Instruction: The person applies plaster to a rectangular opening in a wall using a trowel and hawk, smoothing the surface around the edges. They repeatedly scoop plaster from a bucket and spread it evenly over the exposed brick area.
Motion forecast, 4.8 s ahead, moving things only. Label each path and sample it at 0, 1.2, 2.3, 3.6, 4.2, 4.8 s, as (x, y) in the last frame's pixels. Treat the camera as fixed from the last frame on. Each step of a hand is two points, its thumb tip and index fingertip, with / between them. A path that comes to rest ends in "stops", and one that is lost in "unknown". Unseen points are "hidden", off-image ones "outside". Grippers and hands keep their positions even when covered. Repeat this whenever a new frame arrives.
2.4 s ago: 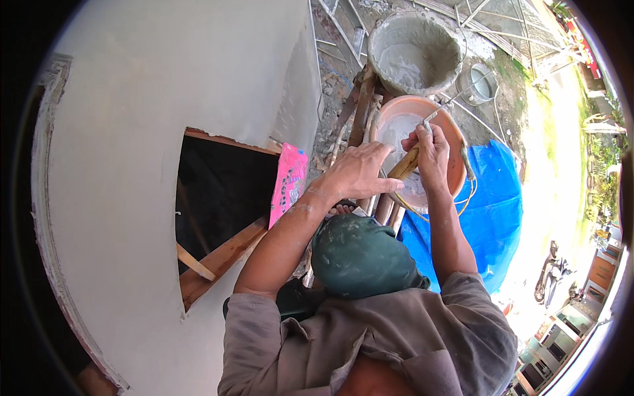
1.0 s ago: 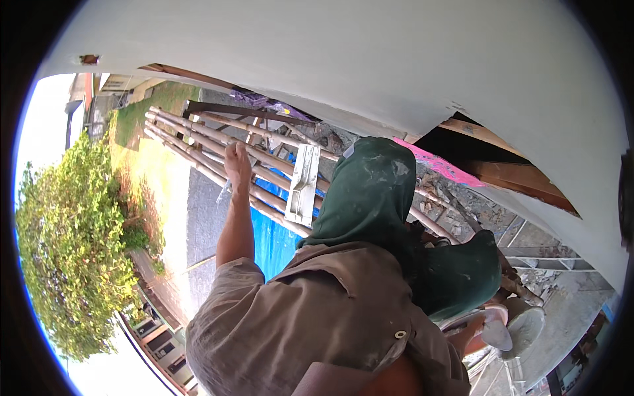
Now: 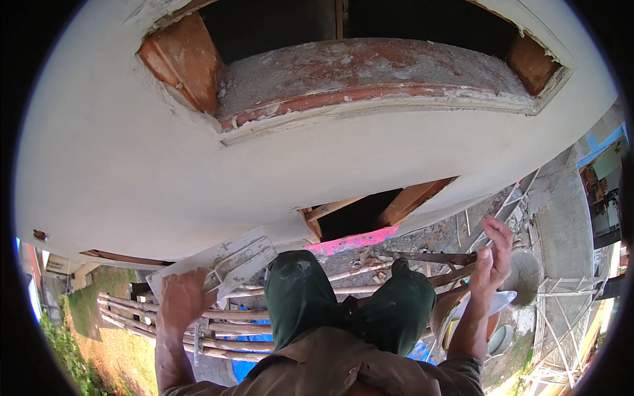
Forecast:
white plastic plastering float: (216, 269) (445, 340) (397, 229) (377, 188) (409, 170) (406, 193)
left hand: (217, 294)/(204, 276) (386, 278)/(391, 259) (309, 305)/(329, 246) (312, 260)/(320, 238) (324, 257)/(329, 240) (331, 251)/(335, 236)
right hand: (478, 254)/(486, 233) (452, 322)/(459, 317) (390, 270)/(421, 160) (348, 203)/(363, 97) (393, 161)/(400, 88) (404, 200)/(424, 98)

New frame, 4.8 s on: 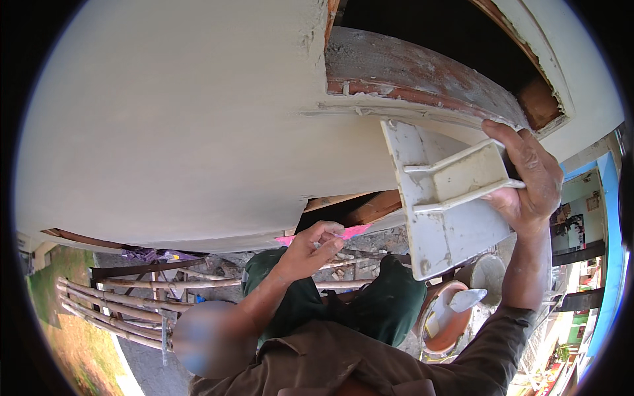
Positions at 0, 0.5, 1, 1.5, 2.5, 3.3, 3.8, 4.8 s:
white plastic plastering float: (451, 193) (427, 177) (484, 175) (460, 187) (493, 172) (439, 182) (462, 178) (521, 172)
left hand: (339, 244)/(340, 229) (332, 243)/(334, 229) (333, 242)/(334, 228) (332, 244)/(333, 229) (332, 243)/(332, 228) (332, 243)/(333, 227) (332, 240)/(332, 225) (357, 247)/(349, 232)
right hand: (468, 198)/(493, 123) (440, 172)/(462, 104) (494, 171)/(509, 128) (472, 190)/(493, 124) (503, 167)/(519, 130) (457, 183)/(474, 116) (478, 172)/(495, 119) (529, 163)/(537, 136)

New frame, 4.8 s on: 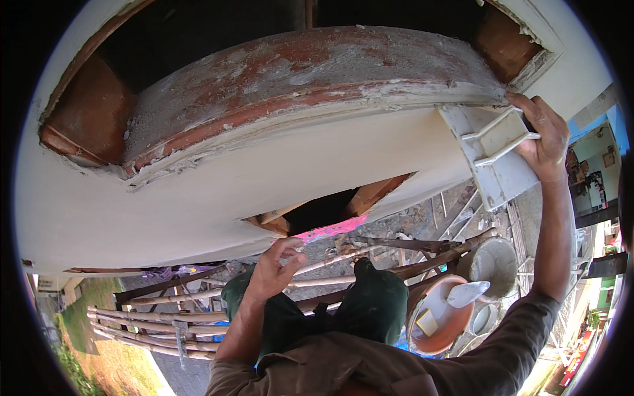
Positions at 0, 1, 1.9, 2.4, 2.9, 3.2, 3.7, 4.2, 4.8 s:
white plastic plastering float: (492, 150) (546, 198) (444, 196) (467, 157) (478, 157) (476, 158) (477, 160) (464, 172) (477, 155)
left hand: (304, 259)/(298, 242) (421, 259)/(422, 233) (395, 230)/(394, 175) (448, 171)/(486, 123) (455, 161)/(497, 115) (450, 155)/(480, 104) (453, 154)/(482, 103) (431, 168)/(466, 107) (457, 150)/(481, 97)
right hand: (502, 136)/(512, 93) (565, 179)/(566, 169) (507, 185)/(508, 169) (498, 167)/(497, 149) (504, 159)/(502, 141) (504, 158)/(501, 138) (508, 158)/(506, 140) (494, 166)/(489, 141) (512, 156)/(505, 137)

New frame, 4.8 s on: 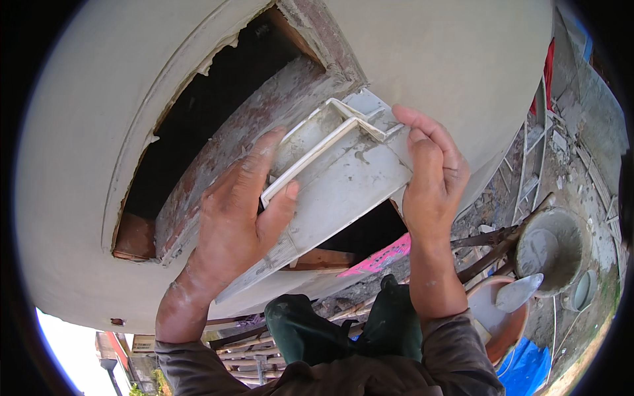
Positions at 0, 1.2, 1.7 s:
white plastic plastering float: (317, 183) (209, 272) (185, 295)
left hand: (290, 193)/(276, 132) (196, 277)/(175, 245) (177, 300)/(157, 274)
right hand: (417, 135)/(398, 116) (266, 250)/(249, 228) (220, 279)/(209, 261)

